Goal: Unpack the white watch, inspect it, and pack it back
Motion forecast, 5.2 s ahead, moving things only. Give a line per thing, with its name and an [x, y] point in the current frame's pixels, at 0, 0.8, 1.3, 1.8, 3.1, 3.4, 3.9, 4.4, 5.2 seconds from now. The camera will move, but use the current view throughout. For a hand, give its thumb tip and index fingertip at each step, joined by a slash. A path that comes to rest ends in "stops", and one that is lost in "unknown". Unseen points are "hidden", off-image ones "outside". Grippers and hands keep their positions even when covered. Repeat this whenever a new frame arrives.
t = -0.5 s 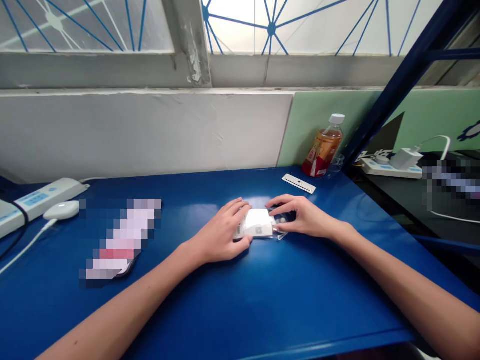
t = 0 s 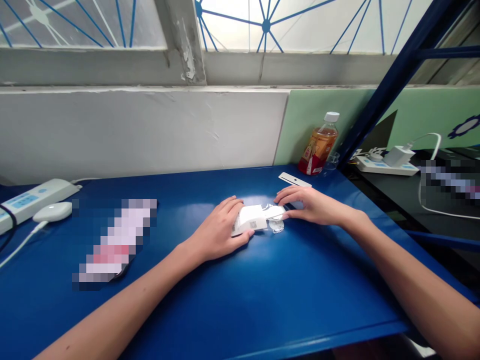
white wristwatch: [276, 212] [293, 202] [307, 184] [296, 206] [260, 201] [261, 202] [260, 202] [265, 197] [267, 201]
clear plastic bag with white card: [257, 219] [256, 220] [258, 222] [242, 218] stops
left hand: [252, 232]/[248, 210] [253, 234]/[248, 210] [253, 236]/[250, 208] [281, 256]/[287, 233] [265, 215]/[281, 224] [267, 217]/[283, 227] [264, 217]/[280, 226] [267, 212]/[274, 218] [278, 223]/[286, 224]
right hand: [281, 218]/[277, 213] [292, 209]/[289, 205] [308, 173]/[303, 186] [295, 188]/[284, 209] [264, 175]/[239, 183] [269, 169]/[238, 186] [270, 171]/[238, 186] [271, 170]/[252, 174] [259, 185]/[244, 181]

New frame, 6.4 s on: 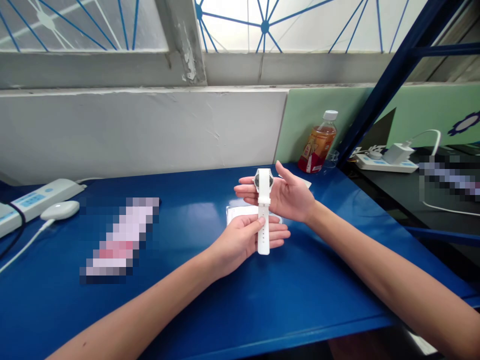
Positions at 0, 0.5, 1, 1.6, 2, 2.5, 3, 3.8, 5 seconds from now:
white wristwatch: [264, 199] [264, 200] [281, 177] [264, 198] [265, 202] [268, 205] [264, 204] [259, 194] [282, 204]
clear plastic bag with white card: [244, 213] [244, 213] [244, 213] [244, 213] [244, 213] [244, 213] [244, 213] [244, 213] [257, 215]
left hand: [271, 217]/[279, 221] [272, 219]/[281, 224] [253, 199]/[277, 207] [275, 216]/[275, 215] [278, 216]/[281, 225] [279, 219]/[282, 234] [273, 217]/[280, 228] [265, 204]/[272, 212] [262, 228]/[257, 206]
right hand: [274, 163]/[243, 183] [268, 172]/[243, 186] [290, 152]/[288, 159] [261, 185]/[246, 189] [260, 182]/[244, 181] [272, 162]/[240, 180] [277, 160]/[240, 177] [263, 173]/[246, 178] [288, 195]/[286, 200]

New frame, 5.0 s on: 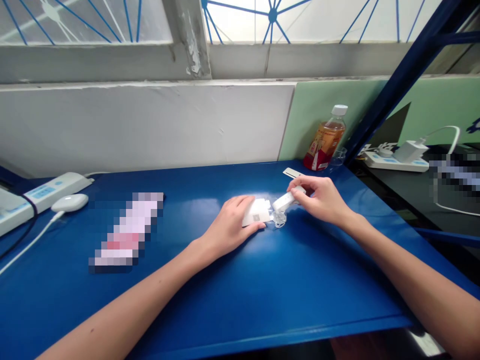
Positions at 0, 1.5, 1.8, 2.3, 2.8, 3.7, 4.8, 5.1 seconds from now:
white wristwatch: [286, 201] [278, 210] hidden hidden hidden hidden hidden hidden
right hand: [292, 192]/[291, 197] [285, 206]/[280, 209] [284, 212]/[269, 200] [279, 219]/[265, 195] [281, 205]/[270, 198] [267, 229]/[264, 211] [269, 232]/[256, 213] [267, 233]/[257, 214]

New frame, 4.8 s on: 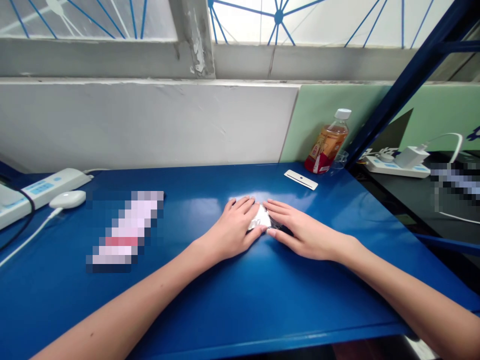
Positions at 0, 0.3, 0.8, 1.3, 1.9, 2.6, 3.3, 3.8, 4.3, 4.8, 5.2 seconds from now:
clear plastic bag with white card: [261, 217] [260, 218] [264, 212] [265, 212] [274, 224] [268, 222] [268, 219] [267, 218] [268, 218] [267, 217] [264, 212]
left hand: [263, 227]/[262, 207] [265, 230]/[262, 206] [266, 225]/[264, 203] [251, 218]/[264, 204] [271, 245]/[267, 198] [268, 247]/[261, 201] [267, 242]/[259, 198] [268, 242]/[258, 198] [266, 241]/[258, 198] [261, 230]/[257, 197] [250, 213]/[256, 202]
right hand: [269, 235]/[257, 214] [267, 235]/[257, 215] [283, 207]/[268, 201] [289, 202]/[283, 201] [279, 197]/[273, 192] [280, 243]/[269, 199] [280, 241]/[272, 195] [281, 241]/[272, 194] [282, 240]/[274, 195] [280, 224]/[273, 199] [281, 216]/[285, 215]

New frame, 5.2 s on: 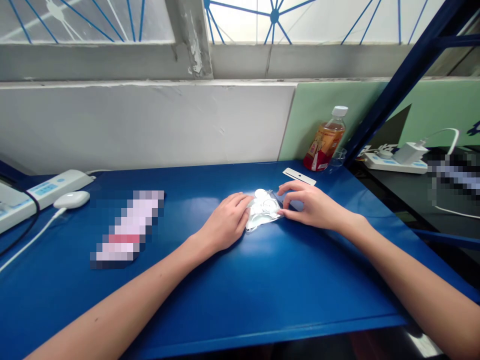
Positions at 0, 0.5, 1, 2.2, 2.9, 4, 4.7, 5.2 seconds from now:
left hand: [249, 210]/[255, 200] [260, 227]/[252, 199] [255, 229]/[246, 197] [254, 221]/[258, 206] [256, 226]/[258, 193] [260, 230]/[252, 198] [261, 233]/[256, 199] [261, 230]/[259, 202]
right hand: [280, 213]/[284, 212] [280, 222]/[271, 192] [284, 229]/[274, 195] [288, 229]/[275, 195] [280, 198]/[273, 195] [285, 234]/[274, 196] [283, 228]/[273, 196] [275, 214]/[264, 199]

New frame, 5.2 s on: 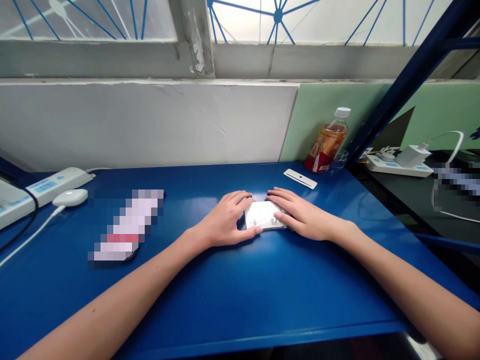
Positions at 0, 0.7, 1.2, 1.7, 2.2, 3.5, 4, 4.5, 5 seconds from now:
white wristwatch: hidden hidden hidden hidden hidden [283, 203] [288, 196] [300, 192] [302, 190]
right hand: [276, 216]/[265, 200] [283, 210]/[265, 200] [286, 208]/[269, 200] [282, 217]/[274, 207] [276, 220]/[269, 212] [284, 207]/[280, 203] [281, 198]/[288, 202] [299, 174]/[285, 176] [303, 176]/[293, 166]

